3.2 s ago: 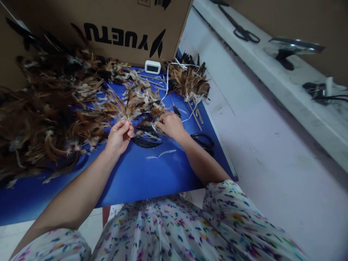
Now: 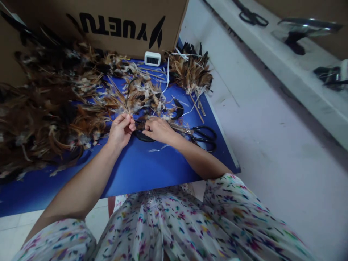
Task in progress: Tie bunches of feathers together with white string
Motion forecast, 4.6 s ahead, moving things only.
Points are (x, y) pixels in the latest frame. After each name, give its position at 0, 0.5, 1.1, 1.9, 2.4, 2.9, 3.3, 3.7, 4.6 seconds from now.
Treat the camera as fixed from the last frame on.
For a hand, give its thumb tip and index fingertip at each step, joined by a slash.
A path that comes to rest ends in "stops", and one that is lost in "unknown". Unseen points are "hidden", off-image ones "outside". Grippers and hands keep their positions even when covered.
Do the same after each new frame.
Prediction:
small bunch of brown and black feathers: (125, 105) (125, 104) (123, 104) (129, 104) (135, 105) (137, 106) (135, 105) (118, 103) (126, 104)
left hand: (133, 114)/(129, 118) (132, 114)/(129, 118) (131, 114)/(127, 118) (135, 116)/(132, 119) (140, 118)/(136, 123) (141, 120)/(137, 123) (138, 117)/(134, 122) (128, 112)/(125, 117) (134, 115)/(131, 119)
right hand: (144, 131)/(147, 131) (147, 131)/(145, 133) (151, 122)/(150, 118) (148, 117)/(148, 116) (139, 117)/(138, 116) (141, 118)/(137, 119) (140, 116)/(138, 115) (147, 116)/(147, 118) (145, 123)/(147, 124)

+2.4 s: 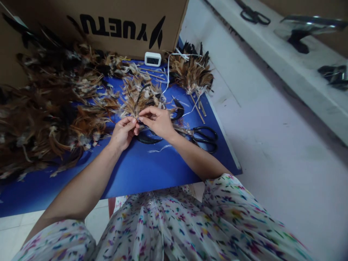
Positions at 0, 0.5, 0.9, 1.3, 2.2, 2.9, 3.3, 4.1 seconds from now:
small bunch of brown and black feathers: (135, 106) (137, 107) (135, 106) (118, 104) (125, 105) (134, 106) stops
left hand: (139, 119)/(135, 124) (141, 121)/(137, 124) (138, 117)/(134, 123) (128, 113)/(125, 118) (134, 116)/(130, 120) (140, 119)/(134, 124) stops
right hand: (139, 118)/(137, 117) (140, 119)/(137, 120) (140, 117)/(138, 116) (147, 117)/(146, 119) (145, 124)/(147, 125) (144, 119)/(145, 122) (140, 125)/(135, 124) (139, 119)/(139, 122)

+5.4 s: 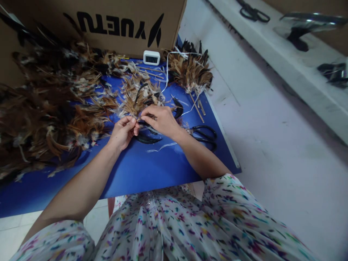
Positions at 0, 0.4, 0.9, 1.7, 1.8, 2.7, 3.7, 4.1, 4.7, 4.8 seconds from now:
small bunch of brown and black feathers: (134, 106) (135, 106) (139, 108) (143, 110) (143, 110) (148, 115) (151, 119) (150, 119) (137, 110) (133, 109)
left hand: (139, 120)/(135, 124) (140, 121)/(136, 124) (141, 122)/(137, 124) (144, 124)/(138, 127) (144, 124)/(138, 127) (148, 129)/(144, 132) (148, 129)/(145, 133) (147, 129)/(143, 131) (140, 128)/(135, 129) (138, 126)/(134, 129)
right hand: (142, 117)/(140, 119) (143, 116)/(141, 119) (143, 118)/(141, 121) (145, 119)/(144, 123) (145, 119)/(145, 123) (152, 122)/(152, 128) (155, 119)/(149, 124) (152, 118)/(151, 123) (164, 108)/(164, 109) (164, 114)/(163, 114)

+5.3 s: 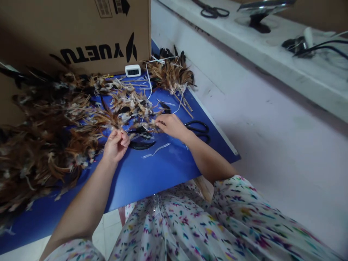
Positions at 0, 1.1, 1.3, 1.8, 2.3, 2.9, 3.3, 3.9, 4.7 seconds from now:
small bunch of brown and black feathers: (114, 120) (117, 119) (119, 120) (141, 129) (155, 133) (155, 130) (148, 127) (131, 119) (142, 124)
left hand: (124, 132)/(123, 134) (124, 131)/(123, 134) (125, 131)/(123, 134) (140, 140)/(136, 143) (151, 141)/(148, 145) (155, 139)/(150, 143) (149, 136)/(143, 141) (137, 131)/(133, 136) (146, 134)/(142, 139)
right hand: (158, 123)/(155, 125) (149, 97)/(150, 97) (146, 102)/(150, 101) (141, 133)/(144, 129) (155, 141)/(157, 136) (153, 137)/(153, 140) (157, 129)/(156, 130) (172, 102)/(171, 104) (154, 128)/(156, 126)

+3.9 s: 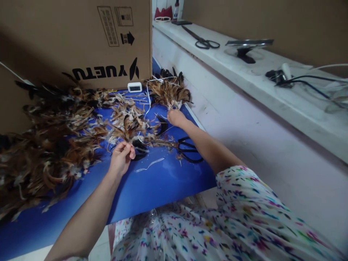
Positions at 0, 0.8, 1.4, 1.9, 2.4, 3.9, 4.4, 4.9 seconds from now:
small bunch of brown and black feathers: (128, 133) (137, 139) (152, 145) (150, 145) (152, 145) (150, 142) (151, 144) (150, 146)
left hand: (132, 145)/(129, 149) (140, 149)/(136, 152) (149, 154)/(147, 160) (147, 152)/(146, 158) (146, 152)/(145, 156) (144, 151)/(143, 151) (149, 154)/(149, 156) (147, 153)/(146, 155)
right hand: (169, 117)/(168, 118) (149, 142)/(150, 140) (149, 154)/(153, 157) (146, 153)/(152, 159) (143, 154)/(151, 159) (148, 151)/(147, 155) stops

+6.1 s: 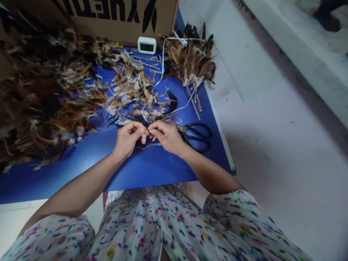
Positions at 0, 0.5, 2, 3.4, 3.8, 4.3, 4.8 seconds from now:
small bunch of brown and black feathers: (151, 125) (152, 127) (151, 132) (150, 129) stops
left hand: (147, 129)/(145, 131) (151, 133)/(144, 130) (153, 142)/(147, 132) (152, 137)/(149, 132) stops
right hand: (149, 130)/(149, 133) (153, 131)/(150, 135) (148, 142)/(152, 139) (148, 135)/(153, 137) (148, 134)/(154, 136) (150, 133)/(153, 137) (152, 136)/(152, 138)

